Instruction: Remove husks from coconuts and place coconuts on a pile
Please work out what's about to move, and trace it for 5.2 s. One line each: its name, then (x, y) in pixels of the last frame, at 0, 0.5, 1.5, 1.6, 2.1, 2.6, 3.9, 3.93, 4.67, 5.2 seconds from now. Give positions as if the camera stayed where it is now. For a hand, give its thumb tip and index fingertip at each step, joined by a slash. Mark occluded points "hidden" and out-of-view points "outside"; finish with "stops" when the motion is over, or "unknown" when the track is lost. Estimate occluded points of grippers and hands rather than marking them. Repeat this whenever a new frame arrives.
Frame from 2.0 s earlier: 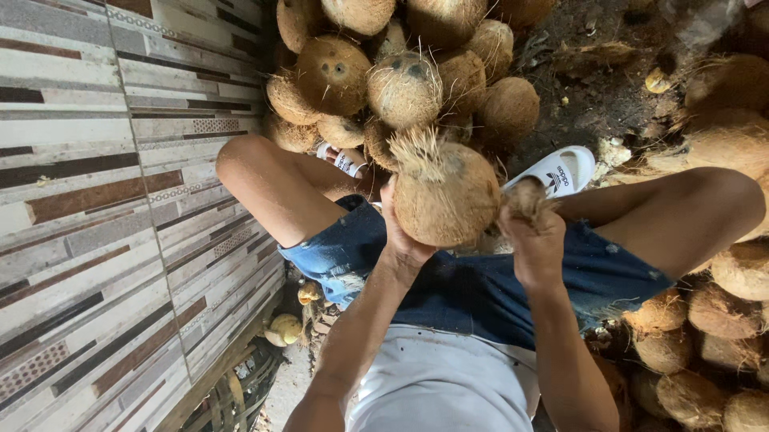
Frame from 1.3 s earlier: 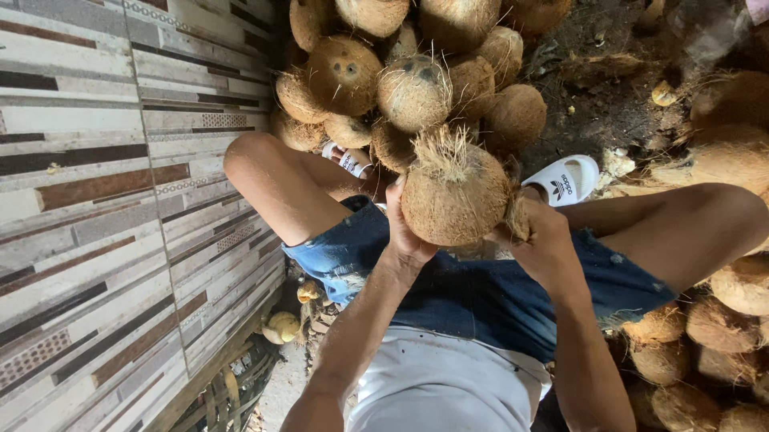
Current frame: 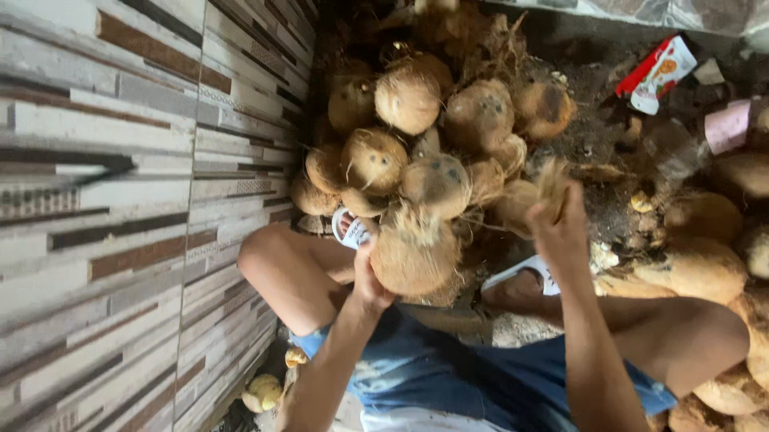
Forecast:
round husked coconut: (415, 254) (438, 282) (457, 269) (464, 277) (475, 308) (475, 303) (453, 277) (453, 276) (418, 206) (417, 238)
clump of coconut husk: (549, 188) (491, 24) hidden hidden hidden hidden hidden hidden hidden hidden
tuft of coconut fibers: (416, 226) (437, 231) (484, 243) (492, 253) (512, 307) (540, 313) hidden hidden (521, 97) hidden
left hand: (373, 237)/(402, 231) (403, 263)/(430, 258) (427, 238)/(452, 237) (442, 239)/(460, 247) (468, 280)/(478, 281) (465, 279)/(477, 280) (421, 254)/(448, 251) (420, 253)/(447, 249) (387, 172)/(413, 176) (387, 219)/(384, 213)
right hand: (535, 204)/(542, 202) (498, 32)/(494, 29) (505, 123)/(487, 116) (529, 191)/(495, 165) (548, 299)/(505, 300) (593, 300)/(553, 287) (509, 289)/(497, 259) (512, 285)/(497, 257) (500, 122)/(520, 93) (439, 26)/outside

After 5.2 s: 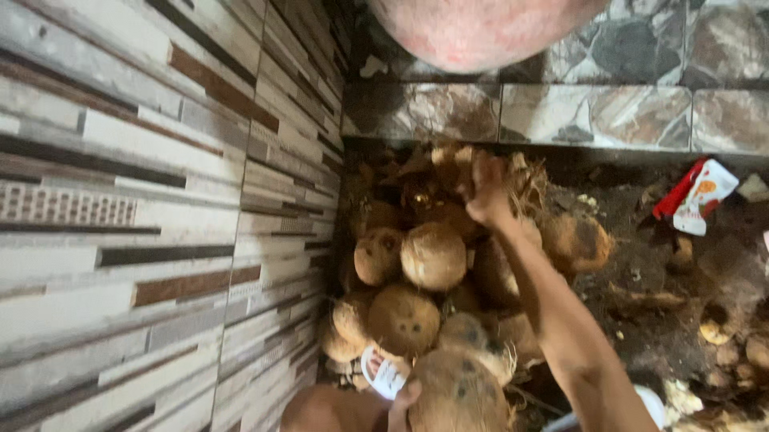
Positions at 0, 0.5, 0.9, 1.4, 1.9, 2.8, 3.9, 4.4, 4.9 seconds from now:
round husked coconut: (457, 394) (451, 392) (446, 390) (469, 371) (492, 288) stops
right hand: (459, 187)/(481, 151) (450, 192)/(480, 162) (498, 229)/(537, 186) (466, 414)/(493, 340) (483, 329)/(528, 281) (493, 413)/(511, 350) outside outside outside

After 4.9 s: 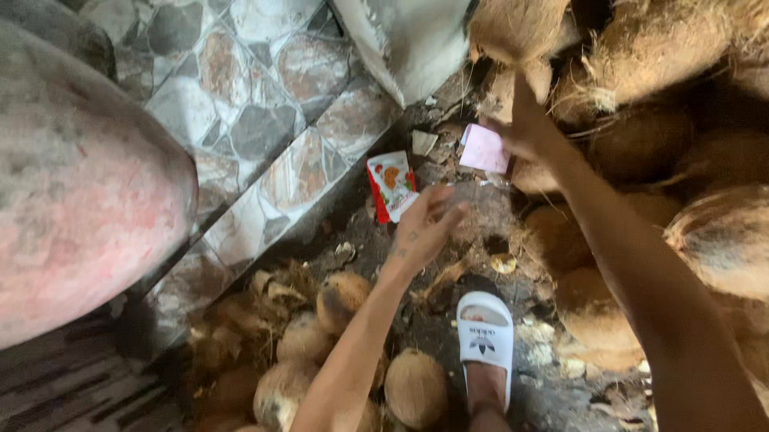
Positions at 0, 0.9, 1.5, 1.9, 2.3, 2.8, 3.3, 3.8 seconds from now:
large shaggy coconut: (517, 26) (506, 44) (541, 92) (484, 222) outside outside outside outside
left hand: (467, 211)/(452, 196) (435, 219)/(430, 210) (510, 122)/(476, 118) (399, 192)/(427, 194) outside/(369, 396) outside outside outside
right hand: (472, 128)/(516, 68) (560, 44)/(477, 20) (532, 130)/(566, 94) (497, 228)/(504, 207) outside outside outside outside

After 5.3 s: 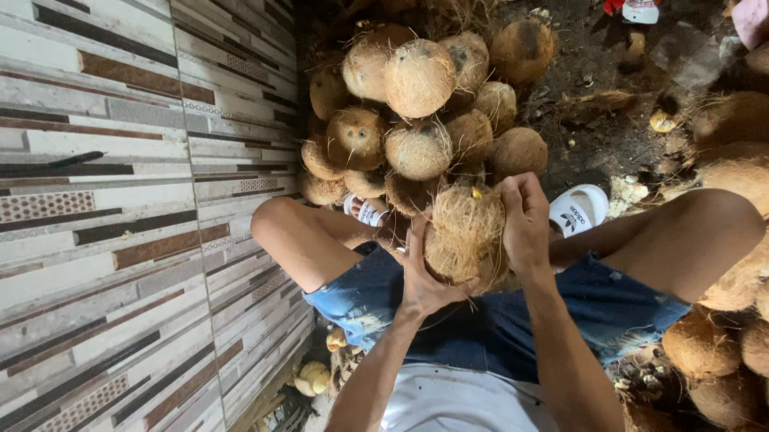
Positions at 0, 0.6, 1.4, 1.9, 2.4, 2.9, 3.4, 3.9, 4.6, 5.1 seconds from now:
large shaggy coconut: (466, 238) (466, 245) (470, 249) (471, 250) (479, 250) (451, 232) (441, 204) (460, 222) (464, 230) (457, 238)
left hand: (476, 285)/(428, 212) (471, 295)/(429, 218) (469, 314)/(433, 223) (473, 303)/(430, 222) (473, 311)/(439, 219) (404, 244)/(435, 216) (388, 210)/(435, 203) (411, 228)/(446, 221) (458, 282)/(425, 209) (390, 204)/(439, 198)
right hand: (516, 182)/(502, 197) (515, 189)/(496, 214) (530, 193)/(501, 221) (511, 203)/(496, 221) (530, 201)/(526, 245) (541, 209)/(516, 193) (469, 287)/(495, 214) (530, 240)/(515, 234) (510, 193)/(489, 190) (491, 226)/(488, 254)

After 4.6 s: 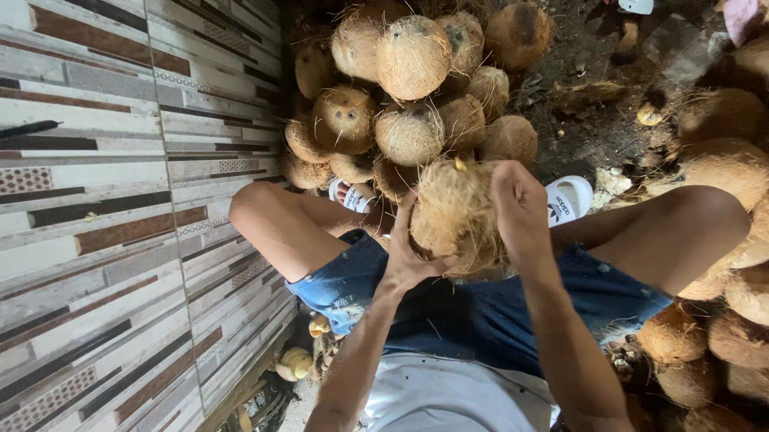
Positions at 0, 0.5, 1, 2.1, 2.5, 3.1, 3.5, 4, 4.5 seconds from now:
large shaggy coconut: (457, 216) (450, 225) (450, 247) (452, 253) (454, 259) (453, 247) (458, 246) (466, 260) (466, 274)
left hand: (450, 269)/(417, 194) (381, 187)/(431, 183) (410, 209)/(442, 192) (413, 210)/(441, 205) (416, 207)/(443, 201) (431, 206)/(457, 201) (408, 217)/(434, 200) (404, 233)/(432, 221) (406, 240)/(459, 212)
right hand: (506, 179)/(484, 176) (488, 213)/(483, 241) (466, 303)/(466, 288) (491, 298)/(475, 280) (464, 349)/(465, 301) (478, 266)/(491, 283) (493, 284)/(478, 274) (513, 292)/(494, 295) (472, 353)/(487, 348)

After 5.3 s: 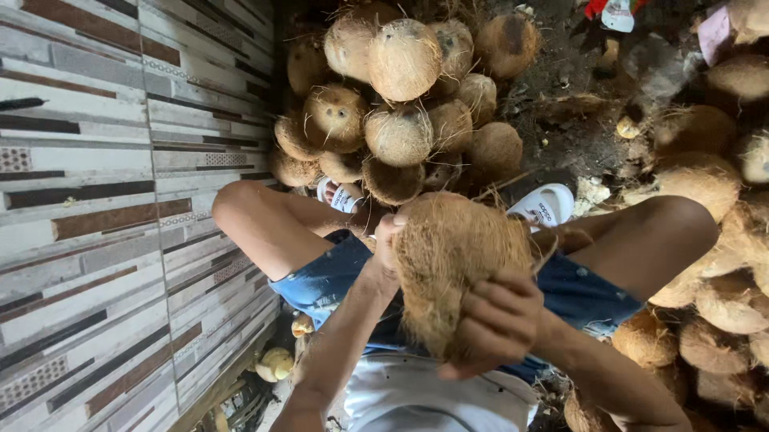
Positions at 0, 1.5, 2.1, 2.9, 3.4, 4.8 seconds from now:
large shaggy coconut: (459, 266) (456, 232) (432, 252) (443, 268) (440, 264) (454, 239)
left hand: (403, 226)/(457, 204) (410, 192)/(462, 195) (407, 191)/(449, 188) (399, 189)/(435, 183) (399, 214)/(424, 196) (411, 199)/(428, 194)
right hand: (448, 380)/(470, 338) (538, 204)/(509, 228) (511, 261)/(483, 251) (451, 338)/(456, 310) (474, 316)/(470, 314) (441, 300)/(470, 292)

